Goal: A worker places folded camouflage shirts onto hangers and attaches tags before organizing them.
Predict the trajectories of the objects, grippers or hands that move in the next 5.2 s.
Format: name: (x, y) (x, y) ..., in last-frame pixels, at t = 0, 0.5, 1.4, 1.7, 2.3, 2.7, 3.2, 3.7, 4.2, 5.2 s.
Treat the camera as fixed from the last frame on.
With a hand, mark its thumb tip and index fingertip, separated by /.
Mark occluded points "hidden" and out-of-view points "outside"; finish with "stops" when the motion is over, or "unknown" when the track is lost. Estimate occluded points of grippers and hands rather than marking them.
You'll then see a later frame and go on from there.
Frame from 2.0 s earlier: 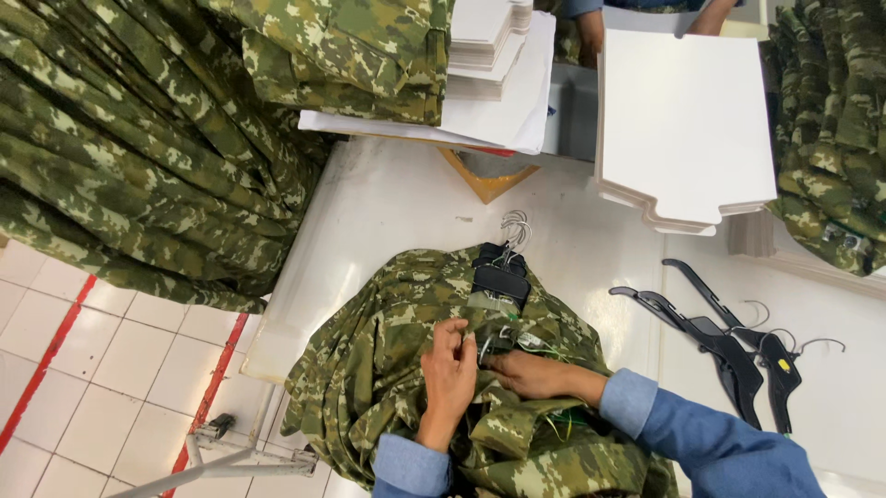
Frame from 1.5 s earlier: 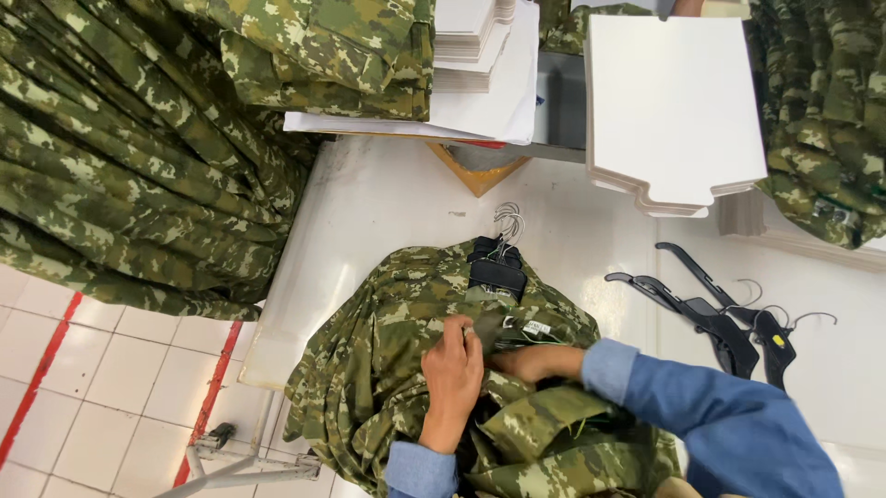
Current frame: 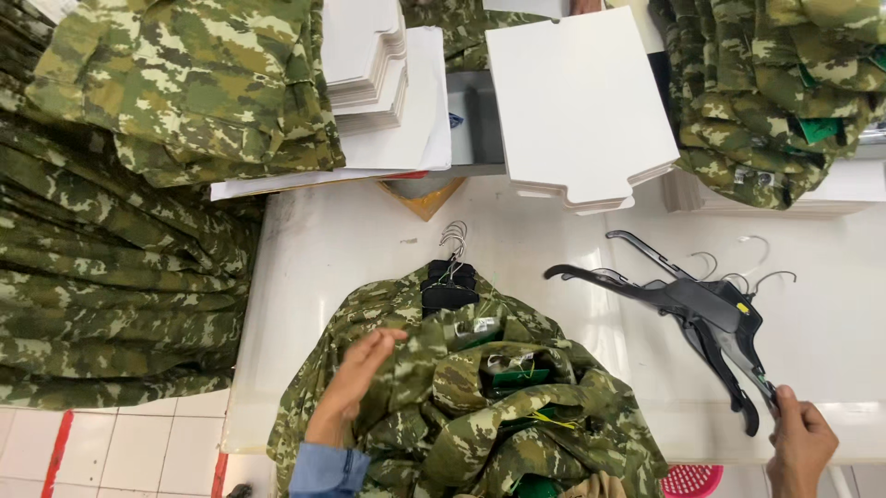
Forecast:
stack of camouflage shirts: (464, 394) (433, 401) (420, 412) (427, 414) (403, 424) (415, 414) (436, 398) (449, 394) (445, 403) (426, 401)
black plastic hanger: (696, 300) (696, 276) stops
black plastic hanger: (448, 296) (448, 296) (440, 299) (454, 386) (461, 380) (465, 377) (471, 372) (532, 345) (654, 293) (654, 293)
black plastic hanger: hidden hidden hidden (449, 290) (449, 290) (449, 290) (449, 290) (449, 290) (449, 290) (452, 308)
left hand: (393, 353)/(404, 353) (473, 417)/(469, 426) (418, 364)/(415, 360) (422, 363)/(421, 358) (434, 357)/(435, 351) (419, 347)/(420, 340) (423, 323)/(398, 303) (348, 321)/(346, 341) (499, 448)/(526, 451) (416, 353)/(417, 343)
right hand: (779, 387)/(768, 414) (451, 389)/(445, 370) (461, 363)/(465, 357) (468, 393)/(454, 390) (439, 422)/(451, 422) (426, 406)/(441, 405) (485, 379)/(507, 372) (622, 373)/(640, 390) (572, 313)/(575, 295) (460, 331)/(462, 308)

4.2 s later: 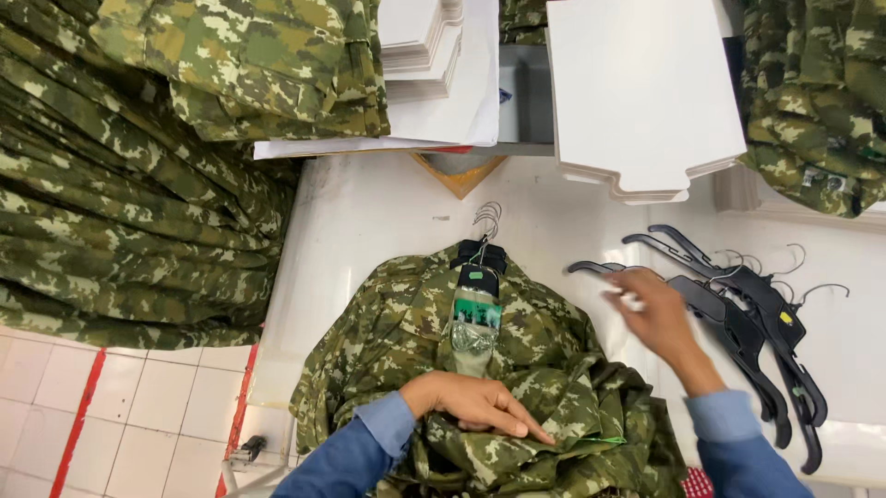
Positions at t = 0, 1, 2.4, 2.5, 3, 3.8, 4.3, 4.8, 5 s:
stack of camouflage shirts: (471, 387) (449, 384) (445, 386) (441, 381) (455, 368) (480, 383) (474, 398) (456, 379) (455, 383)
black plastic hanger: (478, 279) (482, 296) (499, 338) (501, 325) (475, 348) (595, 307) (726, 287) stops
black plastic hanger: hidden hidden (474, 278) (474, 278) (474, 278) (474, 278) (474, 278) (474, 278) (478, 296)
left hand: (522, 438)/(549, 445) (443, 336)/(445, 326) (462, 361)/(465, 348) (467, 354)/(470, 339) (443, 337)/(440, 320) (372, 290)/(385, 293) (508, 395)/(509, 405) (440, 319)/(428, 312) (441, 328)/(439, 325)
right hand: (607, 313)/(611, 296) (489, 320)/(493, 296) (471, 386)/(480, 389) (472, 381)/(477, 379) (461, 364)/(467, 362) (690, 380)/(692, 406) (554, 334)/(550, 305) (460, 351)/(466, 342) (457, 355)/(469, 360)

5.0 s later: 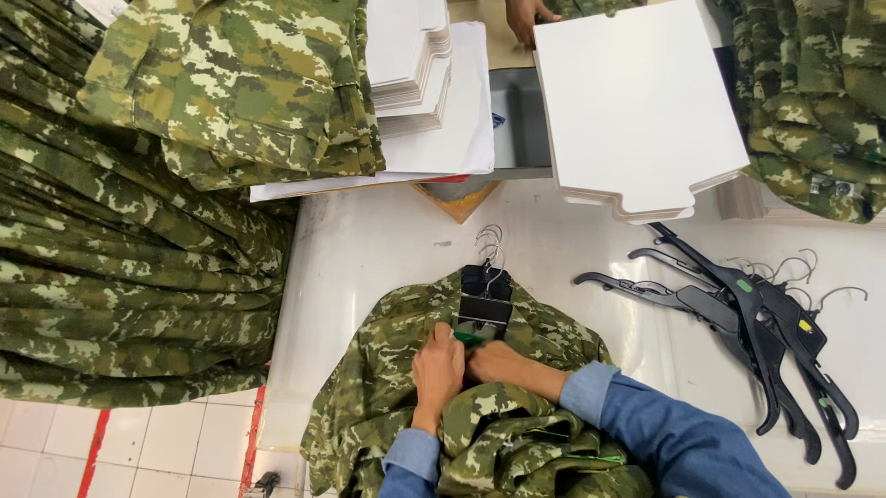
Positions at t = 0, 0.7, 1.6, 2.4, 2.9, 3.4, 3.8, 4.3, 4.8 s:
stack of camouflage shirts: (468, 401) (460, 401) (455, 400) (471, 395) (481, 385) (495, 409) (475, 394) (469, 398) (457, 382)
black plastic hanger: (485, 310) (472, 344) hidden (500, 371) (513, 345) (694, 293) stops
black plastic hanger: hidden (486, 285) (486, 285) (486, 285) (486, 285) (486, 285) (486, 285) (488, 296) (483, 313)
left hand: (449, 346)/(447, 342) (442, 357)/(439, 350) (445, 363)/(446, 368) (448, 335)/(437, 323) (375, 311)/(372, 329) (505, 431)/(520, 452) (461, 322)/(454, 335) (450, 335)/(448, 337) (457, 341)/(453, 347)
right hand: (469, 372)/(480, 376) (484, 359)/(492, 354) (485, 393)/(486, 391) (516, 381)/(539, 388) (591, 377)/(602, 389) (687, 330)/(703, 312) (474, 348)/(476, 345) (465, 363)/(472, 368) (501, 339)/(495, 313)

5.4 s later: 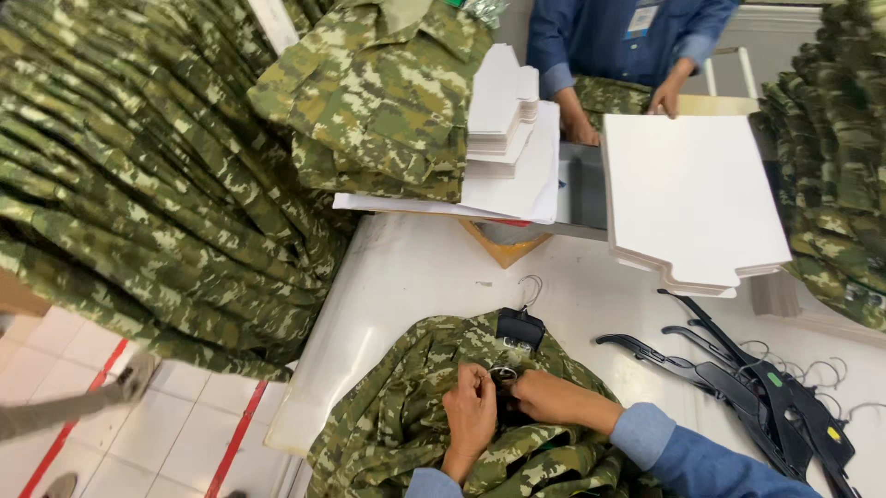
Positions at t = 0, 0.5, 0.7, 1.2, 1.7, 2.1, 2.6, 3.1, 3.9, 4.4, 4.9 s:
stack of camouflage shirts: (464, 418) (447, 444) (445, 440) (462, 435) (486, 430) (497, 439) (511, 433) (498, 429) (493, 435) (488, 436) (483, 435)
black plastic hanger: (507, 391) hidden hidden hidden (514, 410) (537, 424) (756, 393) (749, 384) stops
black plastic hanger: (519, 331) (519, 331) (519, 331) (519, 331) (519, 331) (519, 331) (519, 331) (519, 331) (516, 368) (511, 392) (509, 393)
left hand: (484, 385)/(484, 391) (493, 394)/(493, 396) (498, 400)/(501, 397) (496, 390)/(499, 390) (478, 376)/(475, 372) (432, 348)/(430, 362) (478, 353)/(496, 370) (536, 403)/(528, 406) (478, 375)/(479, 370) (485, 389)/(483, 392) (485, 380)/(482, 389)
right hand: (515, 415)/(531, 417) (516, 433)/(524, 433) (495, 438)/(498, 430) (496, 439)/(505, 435) (508, 415)/(533, 427) (566, 434)/(591, 454) outside (502, 395)/(514, 398) (531, 378)/(537, 378) (534, 406)/(529, 416) (521, 405)/(527, 408)

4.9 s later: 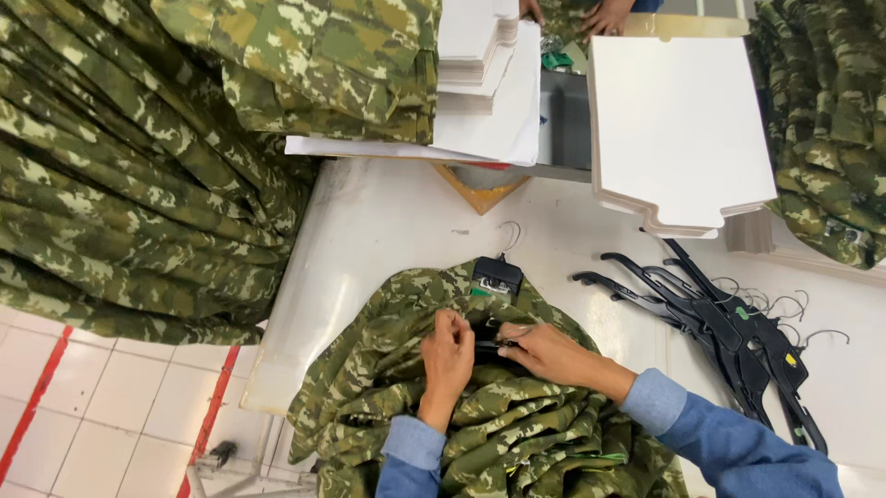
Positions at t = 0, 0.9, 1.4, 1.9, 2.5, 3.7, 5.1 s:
stack of camouflage shirts: (464, 390) (465, 386) (473, 385) (476, 388) (479, 386) (435, 357) (450, 379)
black plastic hanger: (489, 347) (518, 339) (533, 335) (574, 361) (673, 307) (680, 312) (680, 312)
left hand: (464, 336)/(461, 345) (465, 339)/(466, 341) (446, 298)/(429, 285) (432, 287)/(421, 318) (453, 301)/(472, 304) (463, 305)/(459, 302) (466, 322)/(469, 325)
right hand: (501, 359)/(507, 361) (496, 361)/(490, 354) (529, 344)/(548, 339) (561, 363)/(583, 370) (722, 371)/(728, 398) (504, 298)/(508, 274) (461, 348)/(470, 348)

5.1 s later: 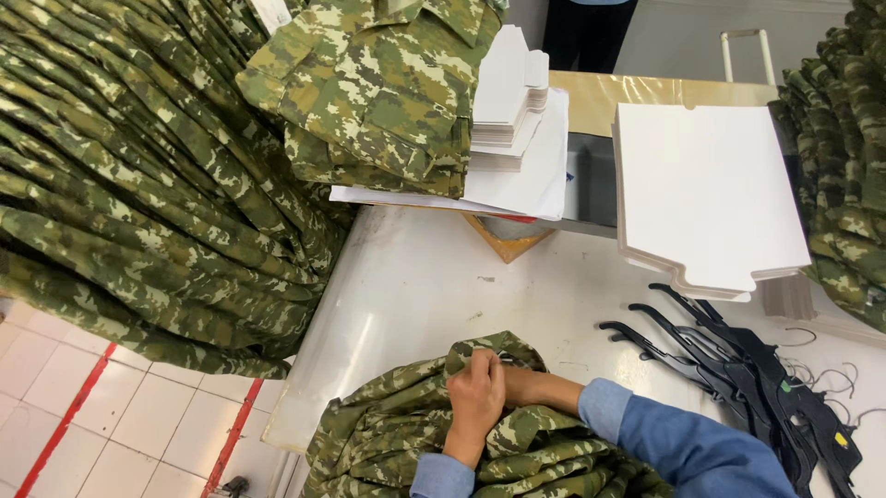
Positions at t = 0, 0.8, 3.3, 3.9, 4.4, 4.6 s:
stack of camouflage shirts: (471, 429) (482, 431) (583, 431) stops
black plastic hanger: (713, 373) (713, 373) (713, 373) (701, 424) (695, 435) (688, 435)
black plastic hanger: hidden hidden (754, 408) (740, 436) (741, 434) (726, 428)
left hand: (491, 370)/(494, 374) (477, 358)/(480, 358) (507, 352)/(504, 326) (706, 418)/(706, 375) (735, 436)/(702, 399) (713, 417)/(696, 416)
right hand: (483, 398)/(493, 398) (491, 418)/(508, 420) (740, 476)/(748, 439) (670, 492)/(724, 455) (658, 473)/(673, 480) (682, 464)/(691, 454)

